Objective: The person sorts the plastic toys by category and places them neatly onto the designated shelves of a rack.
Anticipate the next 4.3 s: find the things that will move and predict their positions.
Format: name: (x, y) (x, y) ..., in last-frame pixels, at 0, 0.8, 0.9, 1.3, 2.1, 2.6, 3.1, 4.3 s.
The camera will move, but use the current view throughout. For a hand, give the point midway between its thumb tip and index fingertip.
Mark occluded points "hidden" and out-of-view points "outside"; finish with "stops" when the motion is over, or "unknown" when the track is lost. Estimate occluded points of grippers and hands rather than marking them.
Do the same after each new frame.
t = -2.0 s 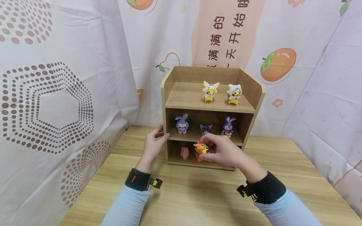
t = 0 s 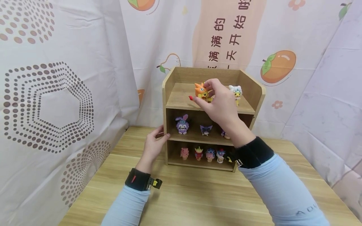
orange and yellow toy figurine: (202, 93) (189, 91) (189, 91) (189, 92) (191, 94) (189, 94) (190, 95) (185, 92)
right hand: (203, 92) (190, 90) (190, 90) (189, 92) (194, 93) (196, 85) (193, 92) (187, 89)

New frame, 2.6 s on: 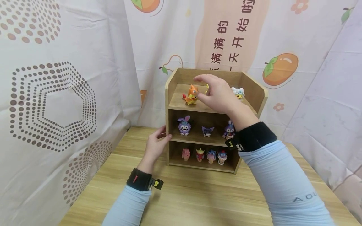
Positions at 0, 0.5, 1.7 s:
right hand: (199, 86) (196, 93) (190, 90)

